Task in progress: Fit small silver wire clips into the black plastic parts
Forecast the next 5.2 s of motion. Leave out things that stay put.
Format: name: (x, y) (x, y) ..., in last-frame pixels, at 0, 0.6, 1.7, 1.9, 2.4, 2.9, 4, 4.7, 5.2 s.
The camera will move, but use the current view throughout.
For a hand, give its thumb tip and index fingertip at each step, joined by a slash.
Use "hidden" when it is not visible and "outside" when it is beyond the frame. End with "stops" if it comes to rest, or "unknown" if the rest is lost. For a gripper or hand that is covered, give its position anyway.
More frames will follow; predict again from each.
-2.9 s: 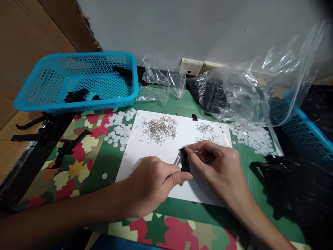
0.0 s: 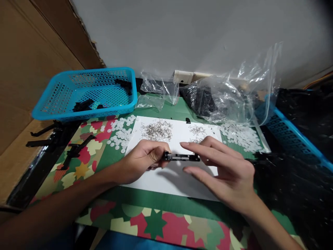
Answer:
black plastic bar part: (182, 158) (178, 152) (171, 152) (171, 152) (170, 153) (171, 154) (150, 123) (151, 121) (157, 128)
thin metal pick tool: hidden hidden hidden (183, 134) (181, 136) (181, 143) (173, 135) (183, 130) (178, 128)
left hand: (166, 148)/(164, 169) (171, 158)/(173, 150) (169, 153)/(165, 155) (169, 152)/(166, 156) (168, 151)/(165, 157) (165, 151)/(164, 159) (145, 120)/(149, 121) (158, 130)/(162, 133) (164, 135)/(167, 143)
right hand: (187, 166)/(183, 144) (197, 151)/(187, 150) (174, 142)/(174, 146) (175, 141)/(175, 143) (174, 142)/(173, 147) (176, 148)/(173, 151) (172, 138)/(171, 140) (174, 132)/(176, 135) (170, 132)/(172, 134)

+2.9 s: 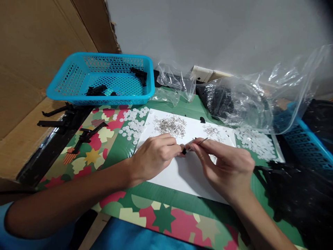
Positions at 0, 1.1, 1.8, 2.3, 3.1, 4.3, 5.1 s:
black plastic bar part: (184, 151) (171, 117) (171, 115) (177, 122) (181, 126) (187, 146) (187, 146)
thin metal pick tool: (201, 142) (187, 132) (202, 128) (200, 125) hidden (199, 138) (210, 137)
left hand: (179, 148)/(176, 155) (167, 112)/(168, 115) (176, 125)/(180, 129) (186, 131)/(185, 139) (187, 133)/(183, 143) (192, 159)/(194, 163) (193, 159)/(194, 161)
right hand: (194, 145)/(191, 149) (186, 135)/(184, 137) (193, 130)/(193, 133) (191, 129)/(192, 131) (191, 137)/(191, 135) (195, 139)/(192, 143) (199, 137)/(194, 137)

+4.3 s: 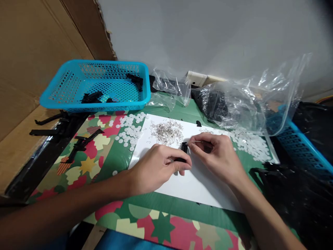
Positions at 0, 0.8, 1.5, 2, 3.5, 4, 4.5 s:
black plastic bar part: (184, 151) (184, 151) (186, 154) (186, 153) (313, 201) hidden hidden
thin metal pick tool: (196, 142) (206, 141) (199, 136) (202, 138) (332, 217) hidden hidden
left hand: (189, 163)/(191, 168) (190, 164)/(191, 165) (190, 168)/(184, 165) (190, 167)/(179, 164) (208, 174)/(203, 155) (205, 171)/(204, 174) (105, 125)/(101, 124)
right hand: (191, 143)/(189, 147) (196, 141)/(190, 141) (195, 133)/(187, 140) (196, 132)/(189, 142) (294, 198)/(294, 189) unknown

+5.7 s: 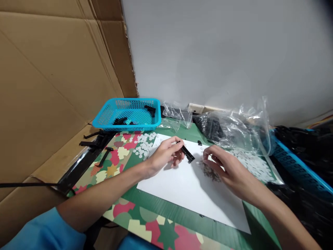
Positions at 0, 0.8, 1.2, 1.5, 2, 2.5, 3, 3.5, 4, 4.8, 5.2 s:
black plastic bar part: (187, 153) (184, 161) (182, 160) (184, 158) (183, 158) (185, 161) (185, 161) (184, 160) (184, 161) (184, 171) (192, 164)
thin metal pick tool: hidden (210, 156) (211, 160) (212, 160) (208, 167) (204, 175) (200, 184) hidden hidden hidden hidden
left hand: (186, 141)/(183, 147) (192, 161)/(186, 158) (189, 158)/(188, 155) (189, 156)/(193, 157) (186, 153)/(190, 160) (190, 158)/(192, 164) (189, 157)/(190, 164) (188, 156)/(188, 164) (189, 157)/(188, 165) (187, 157)/(192, 183) (188, 171)/(188, 162)
right hand: (206, 159)/(206, 163) (199, 160)/(197, 163) (196, 164)/(195, 165) (197, 163)/(199, 167) (194, 171)/(191, 172) (195, 177)/(187, 175) (190, 176)/(185, 177) (194, 176)/(184, 173) (194, 180)/(185, 171) (207, 175)/(195, 165) (215, 169)/(202, 160)

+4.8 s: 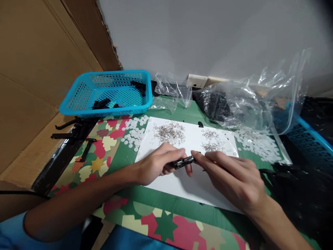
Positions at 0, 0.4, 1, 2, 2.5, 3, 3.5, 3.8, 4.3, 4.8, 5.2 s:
black plastic bar part: (182, 162) (192, 152) (188, 148) (186, 152) (189, 136) (169, 122) (163, 113) (166, 117) (168, 121) stops
thin metal pick tool: hidden hidden (209, 138) (200, 142) (237, 130) (181, 141) hidden hidden hidden hidden hidden
left hand: (185, 145)/(191, 174) (187, 160)/(187, 149) (181, 157)/(180, 158) (182, 156)/(180, 159) (180, 143)/(179, 135) (166, 120)/(161, 117) (166, 122)/(162, 118) (168, 123)/(164, 121) (171, 124)/(169, 124) (171, 129)/(170, 126) (172, 130)/(171, 127)
right hand: (209, 163)/(196, 154) (217, 153)/(203, 145) (199, 141)/(195, 144) (190, 144)/(189, 153) (231, 128)/(217, 134) (181, 143)/(178, 146) (191, 139)/(187, 142) (184, 143)/(179, 146) (182, 142)/(178, 145) (189, 145)/(187, 148) (185, 143)/(181, 145)

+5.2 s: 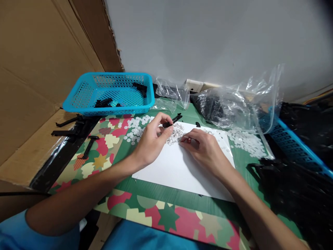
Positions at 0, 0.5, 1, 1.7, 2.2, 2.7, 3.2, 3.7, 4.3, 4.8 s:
black plastic bar part: (172, 121) (174, 122) (185, 138) (185, 139) (189, 149) (189, 149) (188, 147) (187, 149) (189, 153) (189, 150)
thin metal pick tool: hidden hidden hidden (209, 135) (212, 143) (209, 145) (207, 143) (206, 146) (207, 150) (213, 142)
left hand: (174, 128)/(173, 125) (175, 129)/(174, 126) (188, 143)/(188, 145) (187, 142)/(187, 147) (189, 152)/(188, 155) (191, 154)/(188, 157) (190, 151)/(188, 156) (188, 152)/(186, 157) (189, 158)/(184, 159) (190, 156)/(188, 154)
right hand: (184, 141)/(181, 143) (187, 144)/(187, 147) (191, 144)/(190, 145) (194, 139)/(196, 140) (200, 146)/(200, 152) (199, 148)/(199, 152) (197, 145)/(197, 148) (197, 146)/(201, 154) (198, 152)/(207, 162) (204, 142)/(203, 147)

